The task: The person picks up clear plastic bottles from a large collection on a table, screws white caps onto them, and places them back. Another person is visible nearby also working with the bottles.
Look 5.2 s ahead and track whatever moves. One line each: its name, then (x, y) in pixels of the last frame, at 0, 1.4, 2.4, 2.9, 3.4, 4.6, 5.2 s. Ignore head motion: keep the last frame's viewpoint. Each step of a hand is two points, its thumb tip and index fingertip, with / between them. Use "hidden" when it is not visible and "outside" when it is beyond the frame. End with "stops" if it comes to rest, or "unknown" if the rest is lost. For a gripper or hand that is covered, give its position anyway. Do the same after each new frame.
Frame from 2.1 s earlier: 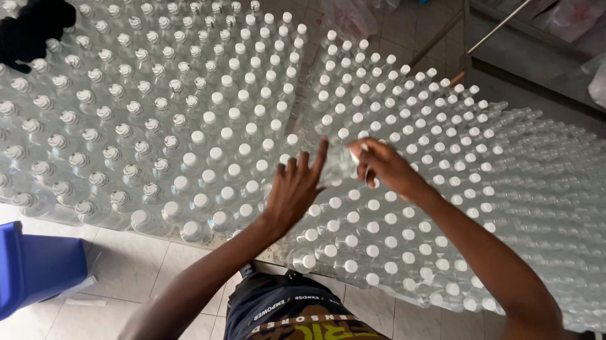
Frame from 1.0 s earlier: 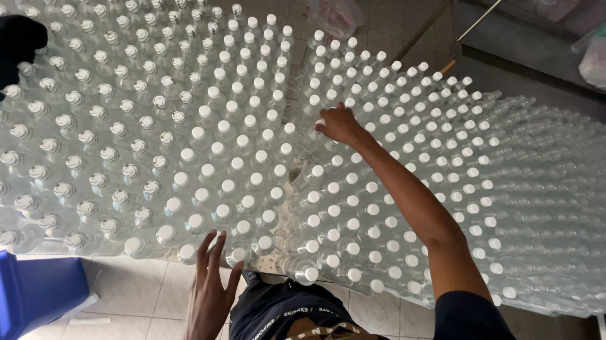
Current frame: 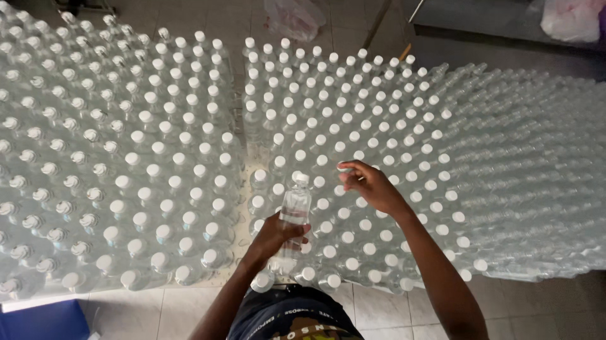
clear bottle with white cap: (295, 215) (322, 246) (339, 263) (307, 274) (285, 199) (232, 126) (232, 126)
clear bottle with white cap: (253, 117) (253, 117) (253, 117) (253, 117) (253, 117) (254, 103) (253, 105)
left hand: (306, 229)/(301, 216) (329, 281)/(330, 235) (354, 282)/(359, 264) (305, 291)/(340, 284) (257, 213)/(274, 179) (143, 263)/(123, 240) (229, 228)/(202, 192)
right hand: (346, 179)/(340, 167) (360, 241)/(356, 224) (388, 220)/(388, 230) (350, 225)/(357, 236) (301, 166)/(303, 187) (250, 103)/(260, 99) (260, 102)/(268, 90)

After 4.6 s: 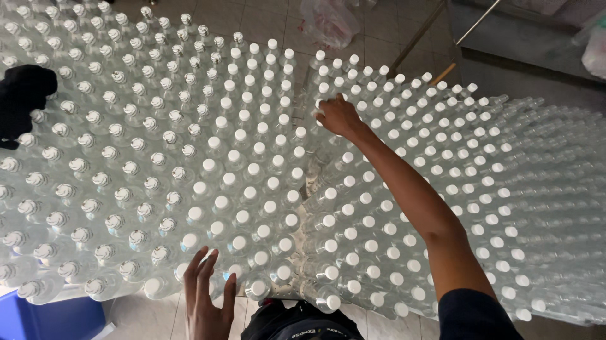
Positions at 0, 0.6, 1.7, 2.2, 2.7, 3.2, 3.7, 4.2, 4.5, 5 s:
clear bottle with white cap: (319, 115) (352, 128) (390, 233) (390, 240) (356, 242) (365, 244) (375, 277) (387, 271) (388, 281) (381, 299)
left hand: (233, 277)/(216, 253) (327, 252)/(308, 215) (406, 233)/(395, 233) (411, 276)/(391, 236) (373, 245)/(361, 240) (383, 253)/(368, 244) (380, 303)/(380, 279) (397, 307)/(374, 264) (397, 317)/(388, 290) (377, 328)/(384, 312)
right hand: (316, 115)/(324, 112) (362, 126)/(369, 115) (444, 205)/(435, 202) (438, 218)/(426, 198) (431, 230)/(418, 214) (427, 233)/(419, 226) (414, 256)/(409, 241) (431, 242)/(419, 246) (428, 269)/(420, 255) (431, 301)/(426, 268)

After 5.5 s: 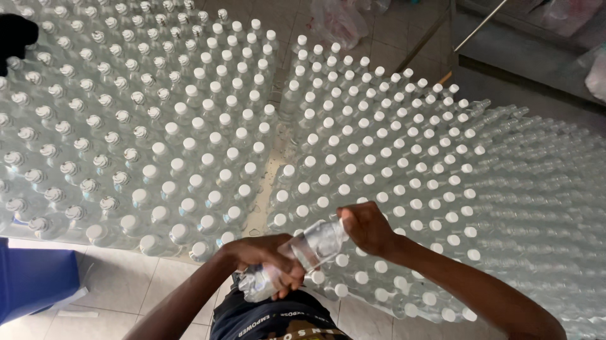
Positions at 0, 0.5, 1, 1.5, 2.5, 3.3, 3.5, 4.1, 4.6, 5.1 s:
clear bottle with white cap: (295, 257) (297, 201) (285, 76) (276, 100) stops
clear bottle with white cap: (291, 97) (291, 97) hidden hidden (316, 97) (333, 229) (333, 232) (313, 260) (306, 262) (301, 297)
left hand: (295, 272)/(300, 286) (275, 214)/(291, 184) (191, 184)/(160, 145) (148, 245)/(125, 221) (277, 210)/(256, 165) (349, 226)/(347, 223) (351, 229)/(349, 225) (321, 267)/(335, 247) (318, 288)/(335, 258) (294, 309)/(331, 322)
right hand: (345, 212)/(360, 228) (328, 176)/(329, 193) (295, 59)/(308, 55) (274, 95)/(285, 99) (330, 82)/(343, 83) (387, 204)/(378, 197) (381, 204)/(374, 196) (359, 228)/(355, 217) (351, 244)/(350, 227) (351, 309)/(355, 282)

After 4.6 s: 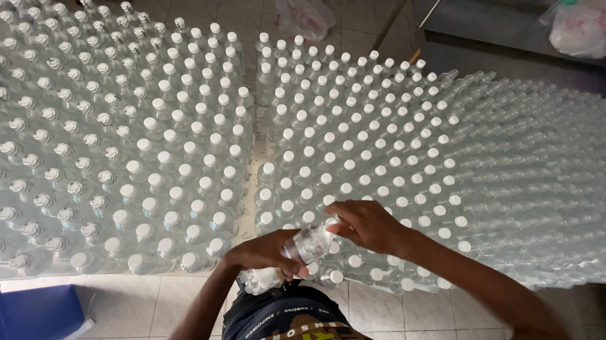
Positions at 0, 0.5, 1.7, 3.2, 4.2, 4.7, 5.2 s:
clear bottle with white cap: (292, 254) (287, 287) (236, 52) (247, 84) stops
clear bottle with white cap: (266, 79) (266, 79) hidden (268, 71) (337, 206) (335, 211) (333, 228)
left hand: (303, 277)/(319, 245) (280, 300)/(321, 308) (165, 206)/(124, 174) (251, 198)/(217, 158) (352, 210)/(340, 206) (354, 240)/(335, 208) (341, 259)/(336, 215)
right hand: (331, 229)/(329, 213) (335, 291)/(338, 265) (244, 34)/(261, 32) (289, 56)/(294, 54) (376, 181)/(368, 179) (370, 181)/(362, 163) (360, 202)/(372, 205)

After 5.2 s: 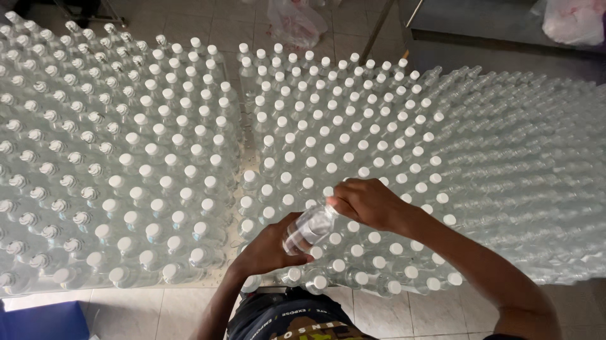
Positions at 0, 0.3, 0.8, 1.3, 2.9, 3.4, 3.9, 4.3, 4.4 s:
clear bottle with white cap: (305, 231) (295, 239) (276, 246) (244, 254) (229, 79) stops
clear bottle with white cap: (249, 75) (249, 75) (249, 75) (249, 75) (240, 60) (256, 64) (247, 60) (238, 58) (243, 92)
left hand: (313, 263)/(310, 218) (299, 268)/(301, 226) (275, 274)/(282, 229) (238, 281)/(270, 258) unknown
right hand: (331, 203)/(346, 206) (328, 224)/(326, 208) (309, 219)/(314, 220) (286, 207)/(303, 217) (228, 54)/(241, 56) (248, 50)/(259, 51) (245, 51)/(256, 50) (245, 33)/(251, 32) (252, 57)/(253, 57)

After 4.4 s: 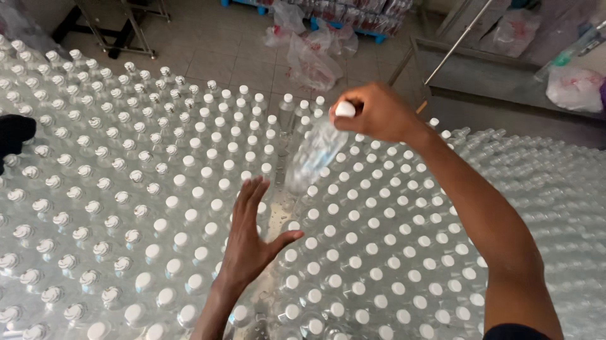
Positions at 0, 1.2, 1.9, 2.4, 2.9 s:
clear bottle with white cap: (317, 151) (357, 297) (383, 325) outside (359, 294)
left hand: (300, 234)/(266, 181) (376, 315)/(377, 303) outside/(406, 332) outside (370, 330)/(358, 294)
right hand: (335, 122)/(333, 120) (407, 264)/(390, 250) (437, 325)/(426, 301) outside (388, 271)/(400, 277)

